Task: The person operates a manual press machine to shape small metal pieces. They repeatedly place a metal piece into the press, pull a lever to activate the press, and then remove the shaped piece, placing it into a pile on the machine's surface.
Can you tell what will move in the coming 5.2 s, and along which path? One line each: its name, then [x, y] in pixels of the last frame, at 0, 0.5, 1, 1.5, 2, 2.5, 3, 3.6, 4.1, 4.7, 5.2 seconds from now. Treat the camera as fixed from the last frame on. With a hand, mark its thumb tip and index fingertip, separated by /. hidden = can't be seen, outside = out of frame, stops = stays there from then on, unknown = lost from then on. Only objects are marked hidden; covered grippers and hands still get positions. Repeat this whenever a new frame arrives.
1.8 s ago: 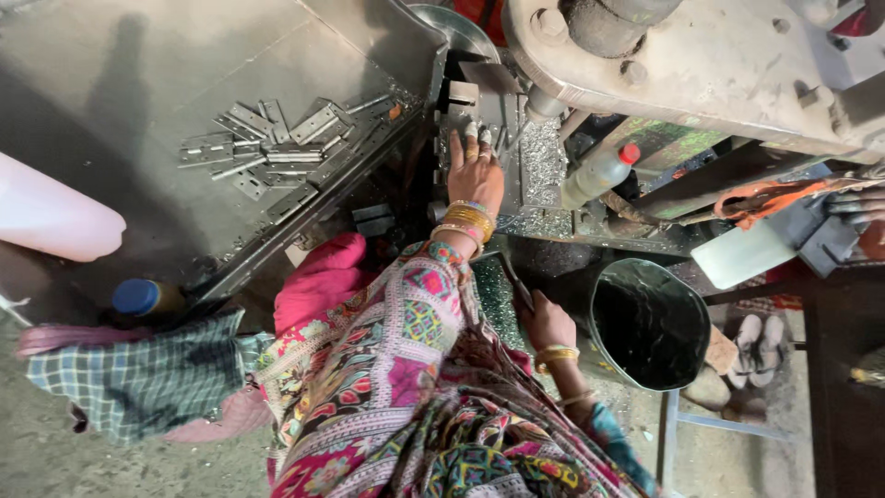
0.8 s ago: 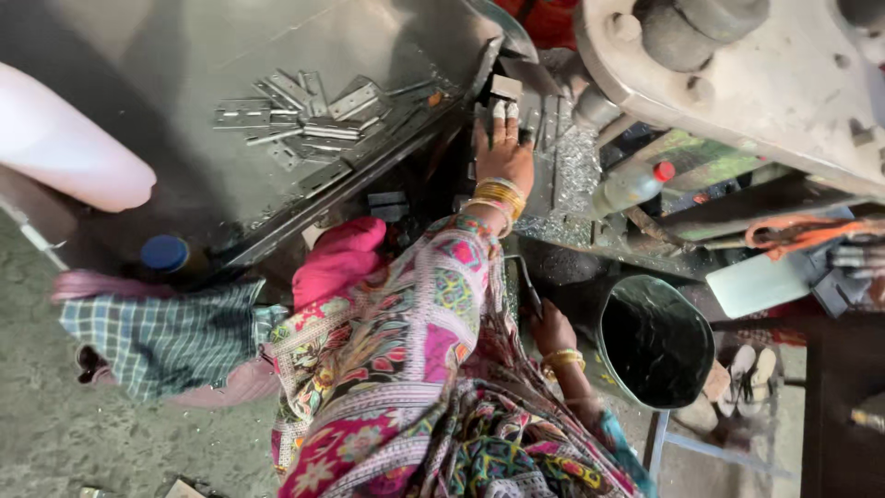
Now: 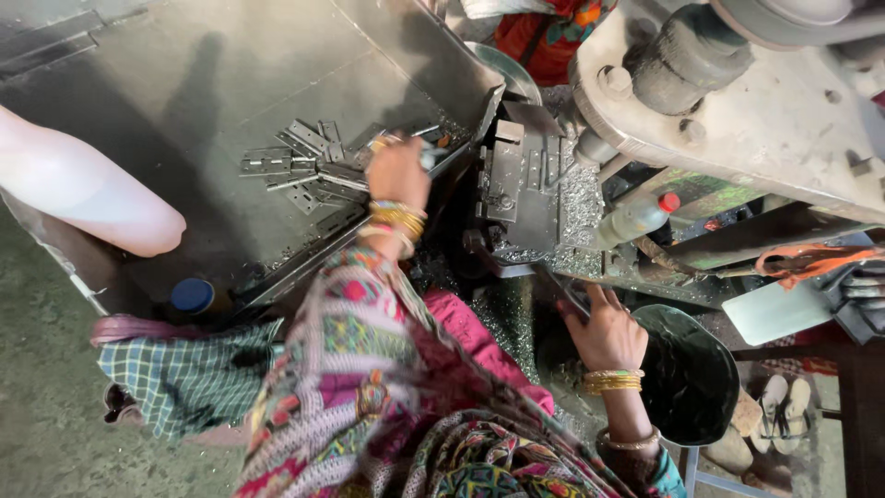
metal press lever handle: [560, 292] [578, 281] [557, 291] [557, 301] [558, 296] [545, 313] [552, 311] [571, 282] [553, 277] [549, 304] [551, 305]
steel hinge: [371, 142] [614, 299] [521, 202] [520, 173] [521, 161] [524, 156] [518, 152] [534, 186] [513, 178] stops
left hand: [418, 163]/[423, 150] [598, 296]/[604, 282] [527, 218]/[520, 197] [531, 210]/[523, 204] [530, 196]/[528, 184] [538, 192]/[534, 174] [532, 187]/[528, 168] [548, 209]/[544, 207] [532, 214]/[516, 189] [529, 208]/[519, 183] [524, 208]/[522, 195]
right hand: [565, 311]/[588, 291] [612, 316]/[602, 306] [561, 296]/[584, 294] [555, 319]/[570, 314] [559, 332]/[567, 325] [555, 331]/[561, 339] [549, 329]/[571, 321] [565, 289]/[591, 281] [558, 291]/[586, 277] [552, 326]/[565, 325] [548, 325]/[560, 325]

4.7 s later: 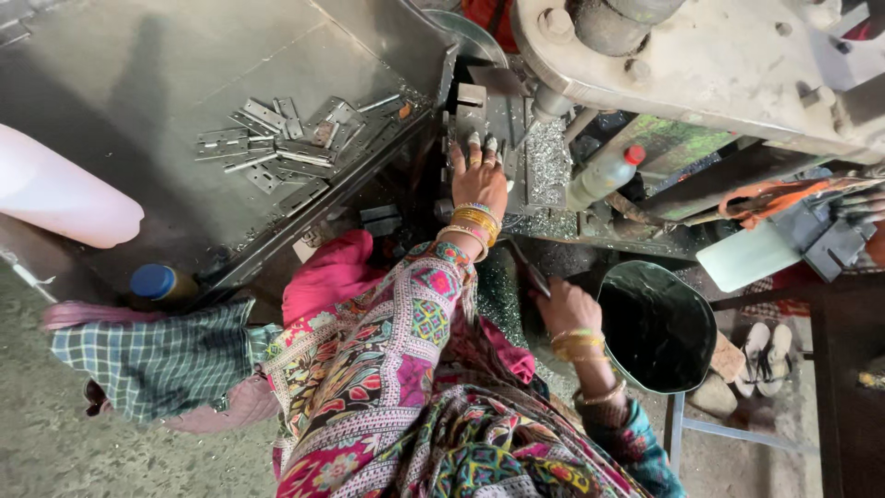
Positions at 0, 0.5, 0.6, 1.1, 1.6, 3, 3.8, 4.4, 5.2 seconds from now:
metal press lever handle: [534, 275] [536, 276] [528, 287] [526, 287] [529, 281] [537, 252] [554, 255] [542, 248] [537, 270]
steel hinge: [485, 147] [489, 148] [491, 146] [487, 130] [491, 118] hidden hidden hidden hidden
steel hinge: [304, 152] [304, 152] [304, 152] [304, 152] [304, 152] [304, 141] [546, 224] [502, 178] [488, 143]
left hand: [506, 179]/[495, 154] [500, 179]/[498, 166] [502, 179]/[500, 164] [506, 158]/[497, 140] [508, 142]/[502, 127] [330, 146]/[328, 146] [547, 230]/[548, 215] [513, 194]/[512, 172] [500, 171]/[495, 156]
right hand: [538, 297]/[550, 295] [534, 296]/[547, 296] [529, 302]/[538, 303] [529, 302]/[533, 294] [528, 292]/[538, 286] [535, 258]/[561, 254] [564, 237]/[567, 226] [551, 248]/[574, 223] [538, 295]/[548, 292]

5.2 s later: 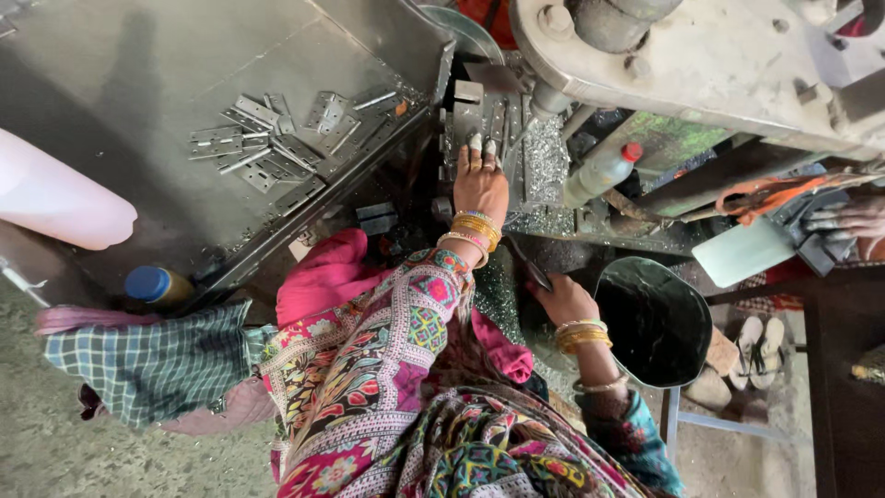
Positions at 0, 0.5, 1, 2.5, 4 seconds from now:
metal press lever handle: [534, 270] [531, 274] [522, 288] [524, 272] [539, 261]
steel hinge: [485, 144] [489, 129] [488, 118] [484, 145] hidden
left hand: [497, 171]/[492, 156] [501, 164]/[493, 148] [506, 146]/[498, 124] [507, 180]/[491, 168] [363, 130]/[337, 112]
right hand: [535, 295]/[545, 292] [536, 300]/[544, 302] [527, 301]/[534, 297] [524, 292]/[539, 284] [556, 255]/[571, 255]

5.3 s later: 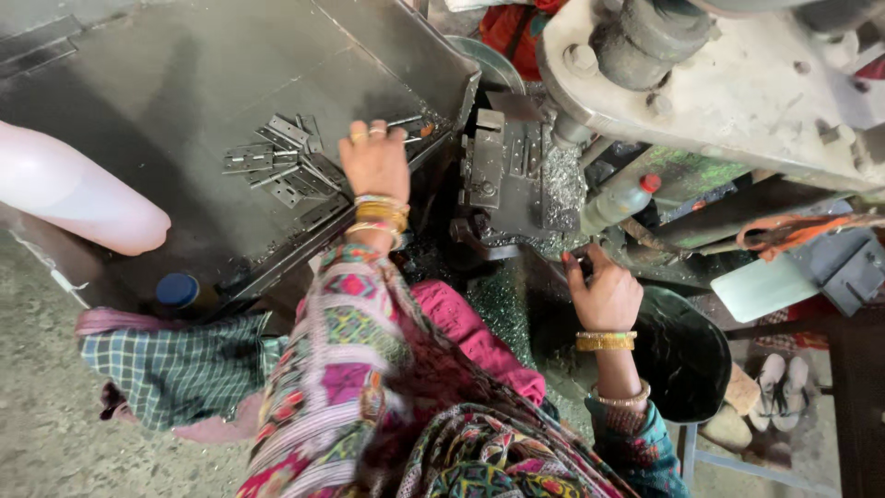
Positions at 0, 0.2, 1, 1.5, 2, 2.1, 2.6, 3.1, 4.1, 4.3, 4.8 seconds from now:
metal press lever handle: [556, 270] [551, 264] [545, 266] [539, 283] [528, 284] [527, 302] [534, 300] [525, 305] [549, 280] [557, 279] [546, 289]
steel hinge: [373, 138] [402, 130] [496, 188] [509, 168] [501, 154] [501, 154] [506, 155] [502, 151] [521, 178] [515, 182] [500, 169]
left hand: [388, 151]/[393, 143] [415, 136]/[417, 132] [507, 218]/[492, 213] [513, 207]/[505, 195] [508, 185]/[503, 170] [506, 192]/[503, 165] [510, 187]/[505, 168] [505, 187]/[503, 166] [548, 201]/[547, 188] [527, 206]/[528, 187] [518, 194]/[508, 187]
right hand: [564, 252]/[580, 254] [565, 249]/[581, 251] [563, 256]/[583, 261] [547, 294]/[568, 283] [533, 307]/[545, 306] [526, 311]/[539, 312] [521, 307]/[537, 310] [522, 319]/[534, 317] [547, 286]/[569, 275] [557, 292]/[578, 280] [549, 311]/[559, 303]

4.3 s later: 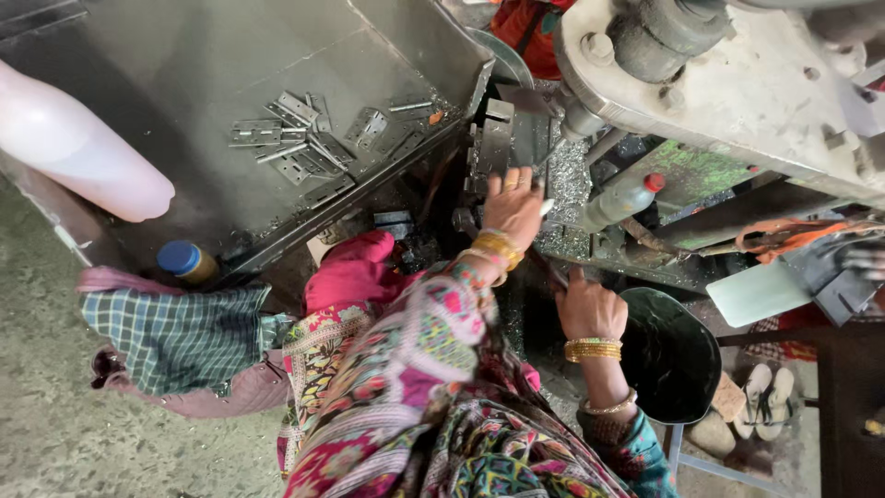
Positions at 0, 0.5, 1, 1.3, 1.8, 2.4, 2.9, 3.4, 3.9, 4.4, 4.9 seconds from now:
metal press lever handle: [556, 277] [544, 288] [536, 293] [530, 300] [536, 296] [547, 271] [554, 283] [554, 283] [554, 283] [538, 280] [525, 303]
steel hinge: [521, 177] [507, 165] [510, 151] [506, 144] [499, 132] hidden hidden hidden hidden hidden hidden
steel hinge: [366, 127] [366, 127] [366, 127] [366, 127] [366, 127] [354, 119] [542, 221] [570, 255] [568, 244] [507, 181] [509, 164]
left hand: [531, 203]/[532, 184] [522, 191]/[512, 184] [521, 180]/[516, 165] [517, 181]/[516, 165] [510, 168]/[507, 153] [364, 133]/[359, 121] [539, 223]/[537, 200] [567, 252]/[559, 237] [558, 255]/[552, 242] [512, 203]/[503, 186] [511, 188]/[506, 169]
right hand: [556, 288]/[577, 278] [546, 308]/[556, 301] [541, 317]/[549, 311] [530, 317]/[536, 318] [539, 317]/[551, 310] [557, 278]/[579, 285] [556, 280]/[577, 243] [568, 274]/[578, 251] [567, 269]/[568, 249] [543, 291]/[554, 270] [519, 319]/[531, 323]

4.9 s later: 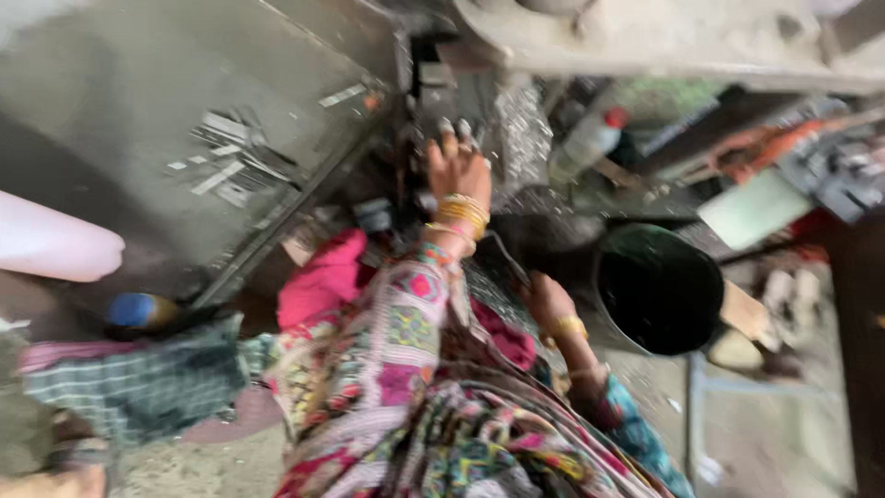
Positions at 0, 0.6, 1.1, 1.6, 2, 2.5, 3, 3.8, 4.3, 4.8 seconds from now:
metal press lever handle: [517, 271] [517, 260] [517, 269] [518, 247] [516, 249] [515, 269] [520, 272] [511, 278] [516, 279] [516, 242]
steel hinge: [460, 136] [458, 129] [457, 105] [461, 176] [469, 152] [455, 135] [457, 142] [449, 128] [452, 116] hidden
left hand: [473, 159]/[465, 139] [469, 163]/[463, 140] [476, 141]/[470, 118] [472, 201]/[471, 190] [491, 172]/[483, 164] [484, 162]/[464, 144] [472, 166]/[470, 153] [467, 152]/[463, 130] [477, 144]/[473, 125] [353, 116]/[338, 93]
right hand: [515, 289]/[528, 290] [524, 289]/[533, 288] [523, 291]/[529, 287] [524, 245]/[547, 237] [522, 249]/[541, 237] [512, 285]/[531, 282] [521, 281]/[533, 281] [509, 292]/[526, 294] [506, 299]/[519, 289] [546, 221]/[557, 217]

